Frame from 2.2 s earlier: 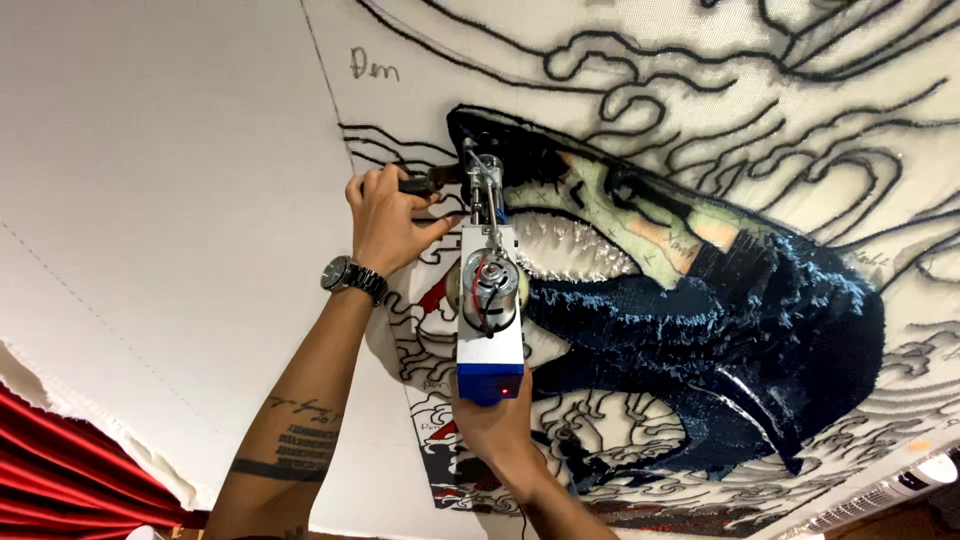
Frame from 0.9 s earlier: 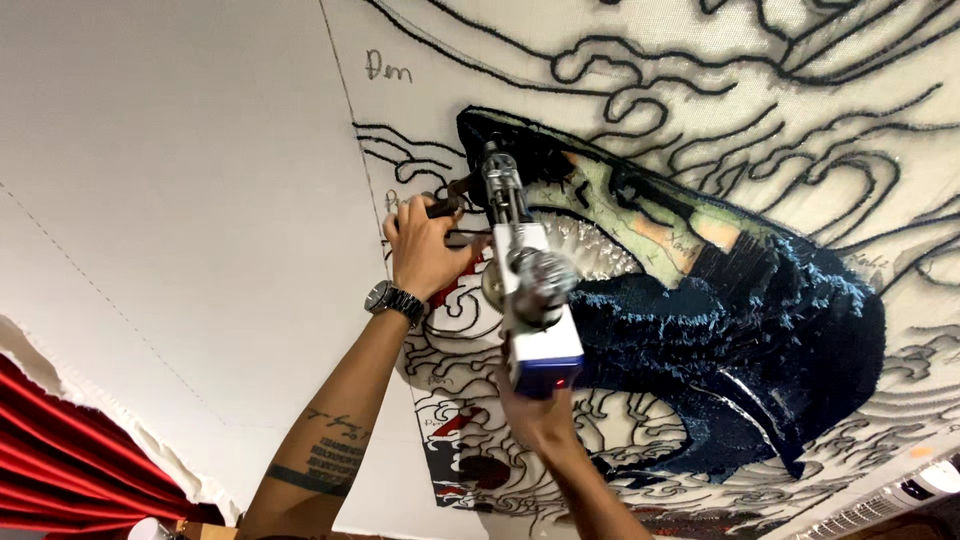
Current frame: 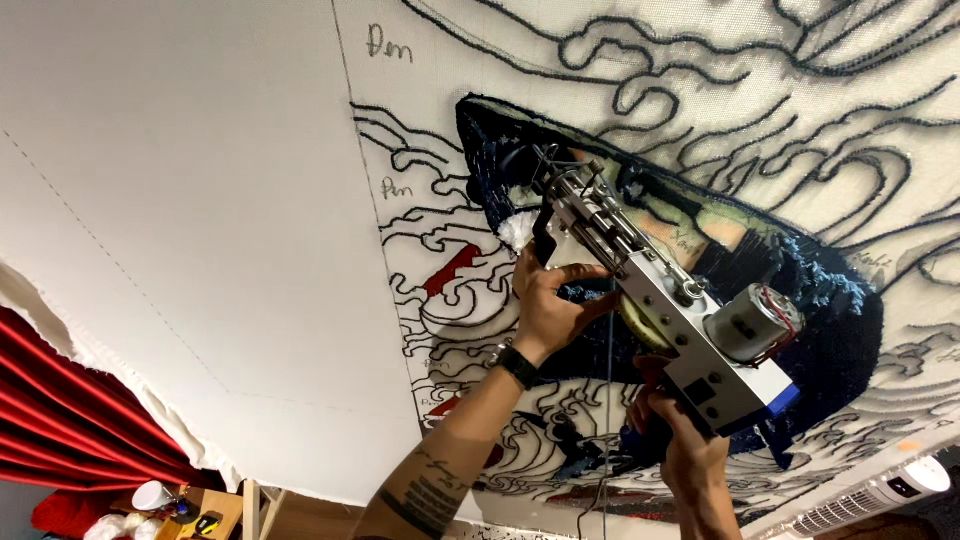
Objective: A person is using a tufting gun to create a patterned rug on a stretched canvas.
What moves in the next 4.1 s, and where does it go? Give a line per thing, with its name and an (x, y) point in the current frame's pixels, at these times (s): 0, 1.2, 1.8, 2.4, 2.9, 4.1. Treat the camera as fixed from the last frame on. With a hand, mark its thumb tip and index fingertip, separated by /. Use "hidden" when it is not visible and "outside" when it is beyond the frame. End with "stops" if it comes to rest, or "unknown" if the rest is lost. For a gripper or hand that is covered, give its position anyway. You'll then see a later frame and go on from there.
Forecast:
white and blue tufting gun: (672, 312) (678, 328) (678, 313) (690, 315) (717, 273) (604, 280)
left hand: (615, 295)/(605, 279) (609, 319)/(600, 304) (597, 316)/(588, 306) (594, 319)/(584, 301) (591, 291)/(588, 281) (551, 227)/(548, 219)
right hand: (650, 390)/(635, 368) (667, 430)/(664, 403) (686, 426)/(664, 382) (693, 411)/(674, 369) (714, 387)/(699, 342) (650, 384)/(651, 306)

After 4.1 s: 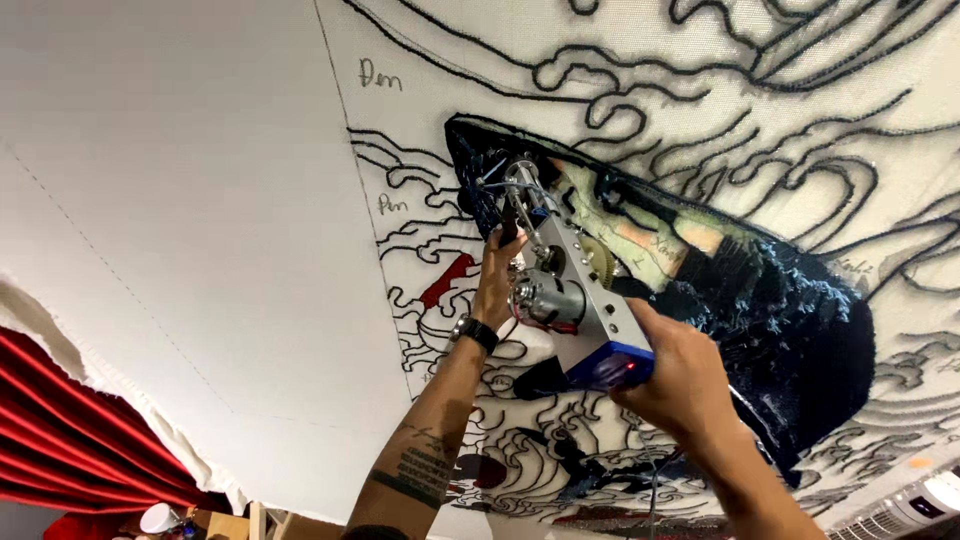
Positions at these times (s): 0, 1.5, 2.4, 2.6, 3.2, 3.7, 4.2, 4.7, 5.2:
white and blue tufting gun: (573, 285) (586, 261) (562, 255) (560, 256) (565, 252) (551, 243) (558, 234) (526, 240) (642, 277)
left hand: (521, 235)/(523, 229) (523, 246)/(531, 218) (508, 225)/(512, 211) (482, 228)/(514, 207) (487, 229)/(512, 207) (505, 226)/(514, 228) (513, 238)/(517, 242) (531, 233)/(529, 240) (545, 256)/(553, 246)
right hand: (618, 384)/(618, 309) (639, 352)/(639, 295) (617, 330)/(620, 291) (608, 324)/(621, 287) (618, 315)/(619, 273) (619, 300)/(619, 260) (644, 281)/(629, 230) (605, 278)/(602, 243) (639, 348)/(663, 302)

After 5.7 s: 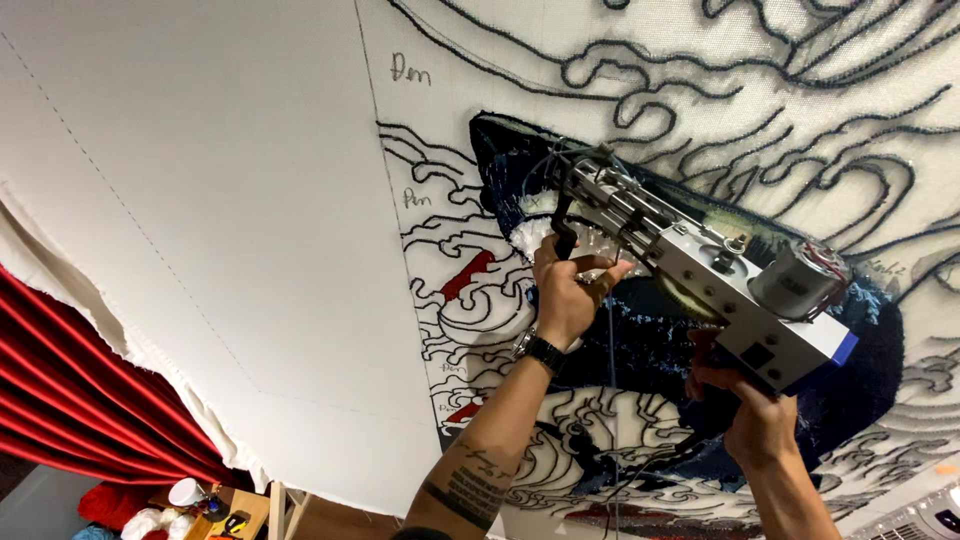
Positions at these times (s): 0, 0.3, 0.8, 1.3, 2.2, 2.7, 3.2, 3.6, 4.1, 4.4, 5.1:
white and blue tufting gun: (711, 282) (701, 282) (731, 291) (684, 266) (649, 256) (648, 257) (603, 271) (651, 240) (635, 213) (579, 242) (610, 225)
left hand: (628, 268)/(620, 275) (619, 284)/(613, 281) (540, 193)/(520, 178) (538, 238)/(541, 226) (549, 233)/(547, 239) (553, 244)/(555, 236) (541, 231)/(553, 228) (547, 222)/(559, 222) (544, 218)/(556, 212) (533, 223)/(546, 220) (530, 213)/(554, 208)
right hand: (703, 370)/(693, 338) (702, 373)/(695, 346) (720, 389)/(717, 348) (676, 356)/(677, 321) (609, 324)/(613, 350) (634, 326)/(639, 351) (637, 348)/(653, 284) (733, 302)/(705, 226) (681, 281)/(690, 261) (654, 310)/(638, 248) (672, 314)/(656, 256)

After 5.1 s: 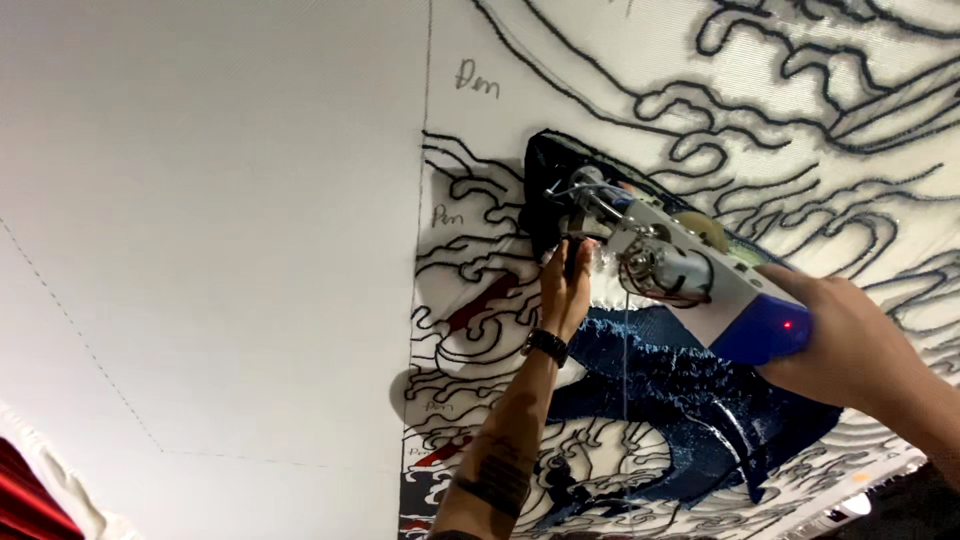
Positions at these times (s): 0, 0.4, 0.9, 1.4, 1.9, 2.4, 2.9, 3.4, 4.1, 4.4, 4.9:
white and blue tufting gun: (681, 267) (696, 283) (676, 287) (663, 282) (675, 276) (655, 266) (760, 275) (807, 331) (815, 366) (816, 376) (816, 381)
left hand: (586, 248)/(592, 242) (582, 252)/(592, 244) (592, 248)/(598, 249) (585, 246)/(576, 235) (584, 243)/(592, 240) (584, 242)/(593, 245) (610, 264)/(593, 254) (686, 308)/(666, 309) (705, 343)/(699, 330) (705, 350)/(696, 336) (705, 369)/(700, 357)
right hand: (774, 362)/(743, 302) (786, 373)/(766, 274) (782, 381)/(746, 287) (760, 367)/(732, 286) (781, 357)/(739, 261) (750, 334)/(725, 268) (792, 359)/(795, 314) (837, 437)/(824, 404) (826, 474)/(802, 426) (818, 478)/(786, 423) (831, 493)/(796, 437)

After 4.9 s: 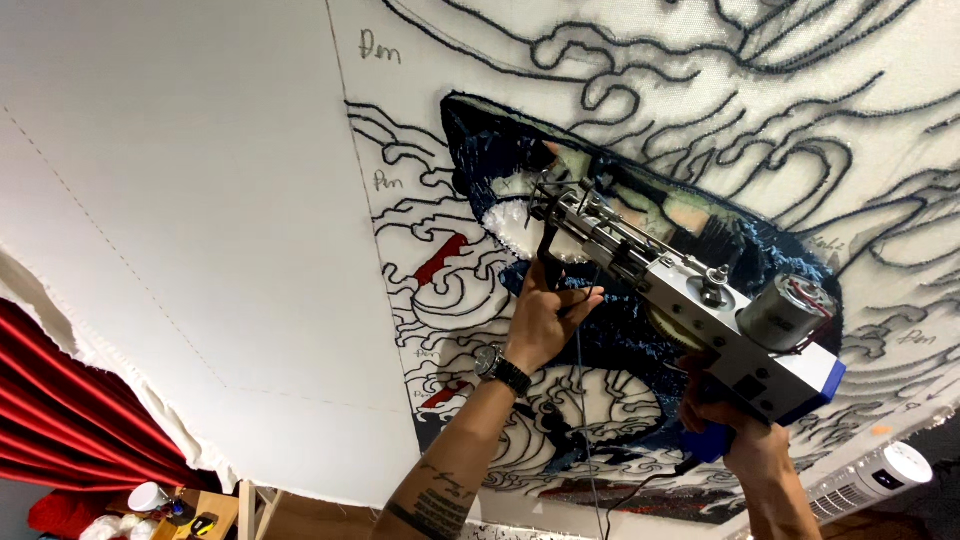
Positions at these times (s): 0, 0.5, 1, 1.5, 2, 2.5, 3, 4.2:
white and blue tufting gun: (699, 309) (702, 310) (700, 314) (713, 323) (729, 334) (736, 336) (754, 316) (763, 262)
left hand: (597, 302)/(600, 292) (552, 294)/(549, 286) (514, 232)/(513, 214) (521, 240)/(522, 228) (518, 247)/(518, 232) (533, 270)/(542, 258) (649, 321)/(644, 290) (674, 268)/(672, 256)
right hand: (700, 411)/(682, 363) (717, 409)/(685, 362) (715, 412)/(689, 364) (729, 424)/(695, 375) (738, 444)/(706, 386) (744, 442)/(718, 387) (759, 430)/(733, 372) (786, 362)/(783, 344)

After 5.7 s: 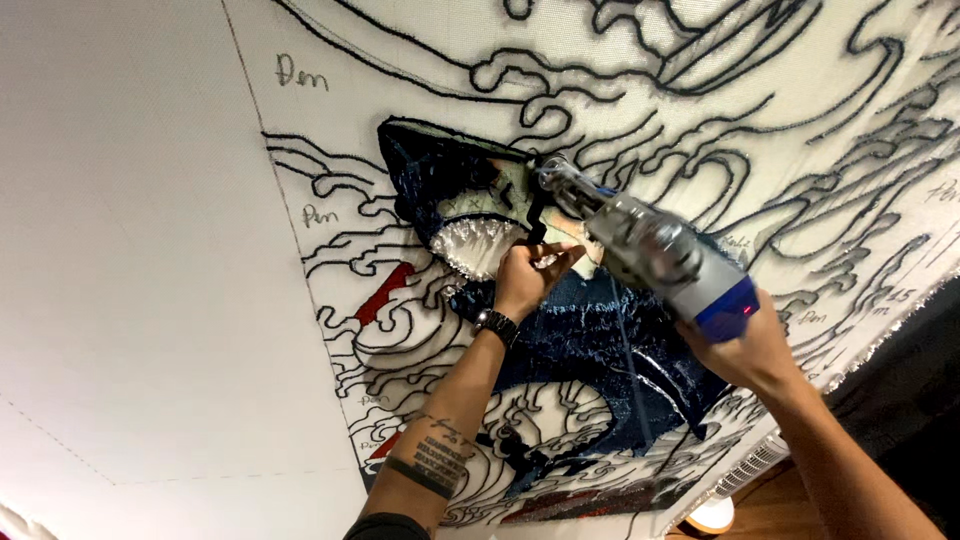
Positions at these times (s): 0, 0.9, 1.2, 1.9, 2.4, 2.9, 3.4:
white and blue tufting gun: (651, 249) (635, 251) (635, 251) (653, 252) (667, 262) (628, 262) (599, 269)
left hand: (561, 248)/(569, 251) (541, 232)/(544, 238) (529, 239)/(539, 236) (528, 246)/(529, 253) (532, 258)/(553, 249) (492, 261)/(529, 247) (486, 254)/(499, 242)
right hand: (679, 329)/(690, 298) (685, 330)/(674, 279) (678, 324)/(670, 278) (715, 327)/(706, 292) (735, 341)/(718, 290) (708, 342)/(693, 295) (701, 366)/(697, 326)

